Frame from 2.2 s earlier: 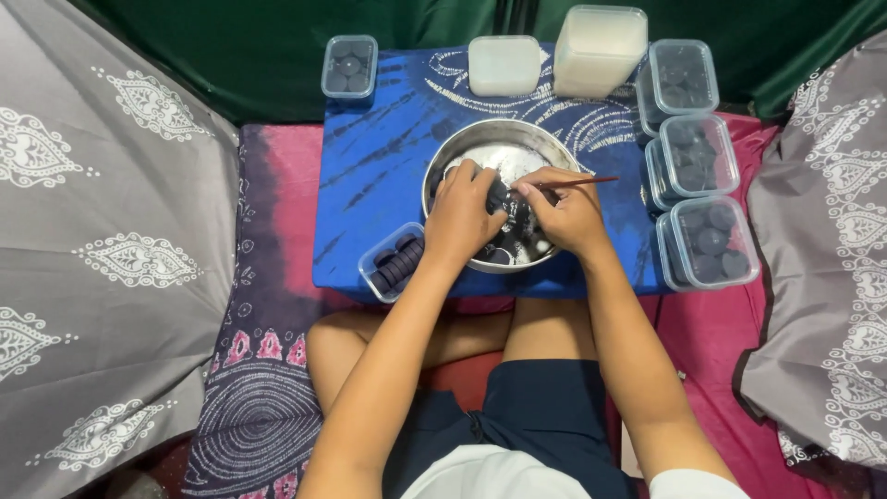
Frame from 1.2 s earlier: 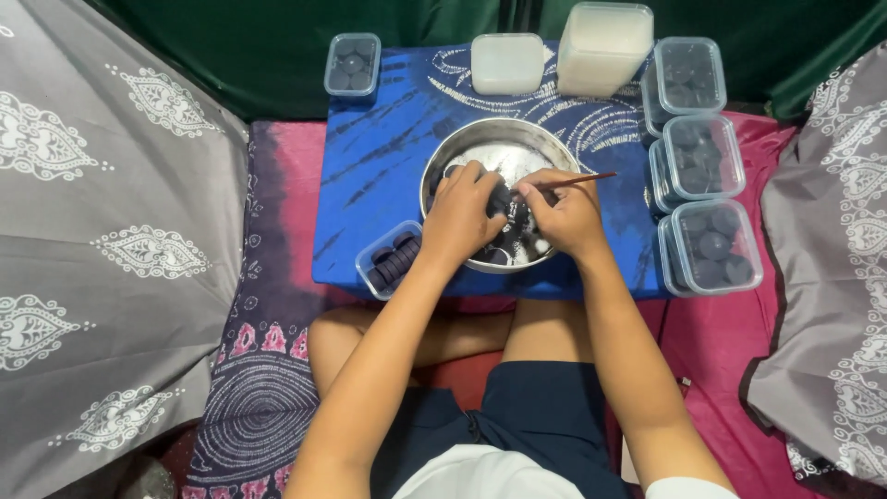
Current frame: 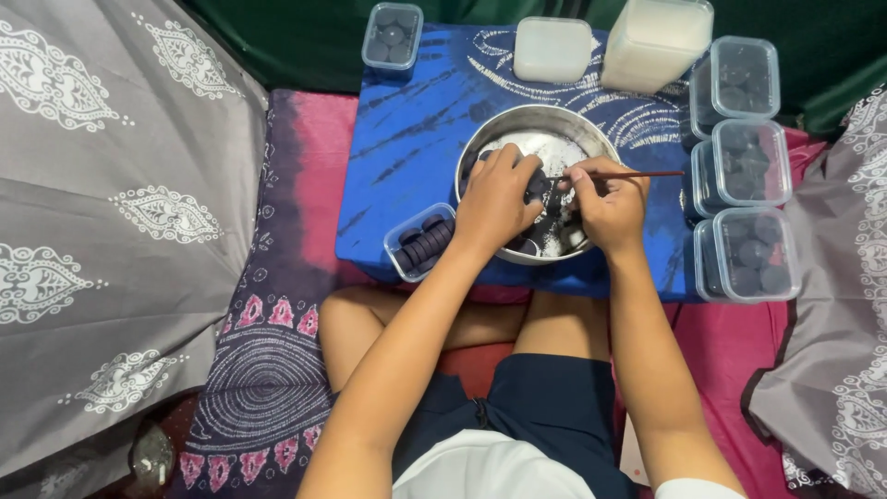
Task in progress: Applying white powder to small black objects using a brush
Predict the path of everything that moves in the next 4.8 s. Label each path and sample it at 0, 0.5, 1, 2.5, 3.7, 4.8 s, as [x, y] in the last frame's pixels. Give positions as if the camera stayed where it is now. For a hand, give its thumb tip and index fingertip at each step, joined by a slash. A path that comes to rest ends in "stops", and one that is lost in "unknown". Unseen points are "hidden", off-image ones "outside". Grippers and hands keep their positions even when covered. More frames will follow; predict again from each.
thin red-handled brush: [617, 175] [619, 173] [613, 175] [613, 173] [662, 199] [574, 214]
small black disc: [535, 183] [529, 179] [528, 179] [535, 185] [496, 160] [438, 224]
left hand: [535, 202]/[536, 167] [533, 199]/[532, 162] [530, 198]/[530, 165] [534, 204]/[534, 170] [504, 179]/[490, 141] [444, 241]/[435, 226]
right hand: [576, 169]/[565, 176] [581, 163]/[569, 169] [573, 165]/[562, 170] [571, 163]/[560, 173] [619, 174]/[607, 178] [520, 204]/[513, 209]

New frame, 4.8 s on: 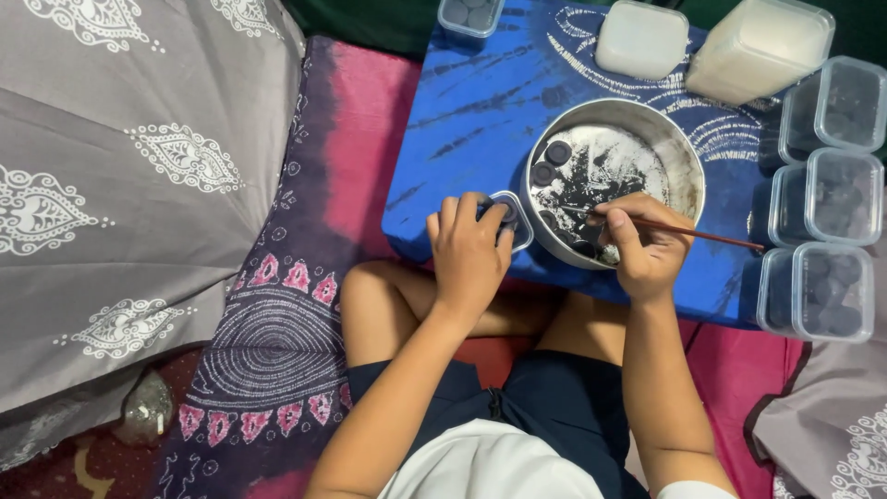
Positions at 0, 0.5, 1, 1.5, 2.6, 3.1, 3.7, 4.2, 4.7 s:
thin red-handled brush: [668, 227] [711, 224] [718, 167] [699, 169] [743, 184] [722, 193] [710, 191] stops
small black disc: [557, 152] [557, 152] [564, 151] [570, 149] hidden [605, 179] [607, 187] stops
left hand: [506, 233]/[502, 216] [514, 219]/[508, 194] [578, 176]/[582, 160] [558, 157]/[564, 142] [599, 170]/[609, 145] [600, 204]/[609, 165] [603, 208]/[607, 172] stops
right hand: [608, 208]/[595, 211] [645, 197]/[632, 199] [674, 149]/[671, 151] [668, 151]/[658, 145] [726, 156]/[706, 149] [694, 172]/[673, 175] [658, 170]/[642, 186] stops

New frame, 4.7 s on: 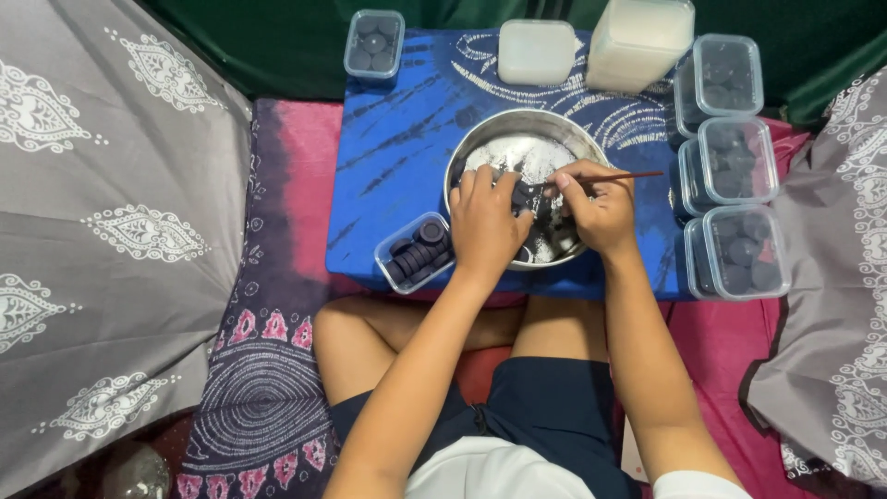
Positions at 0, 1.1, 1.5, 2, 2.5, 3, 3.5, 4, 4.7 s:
thin red-handled brush: [599, 179] [595, 175] [593, 179] [593, 178] [595, 182] [594, 181] [595, 178] [599, 176] [588, 163]

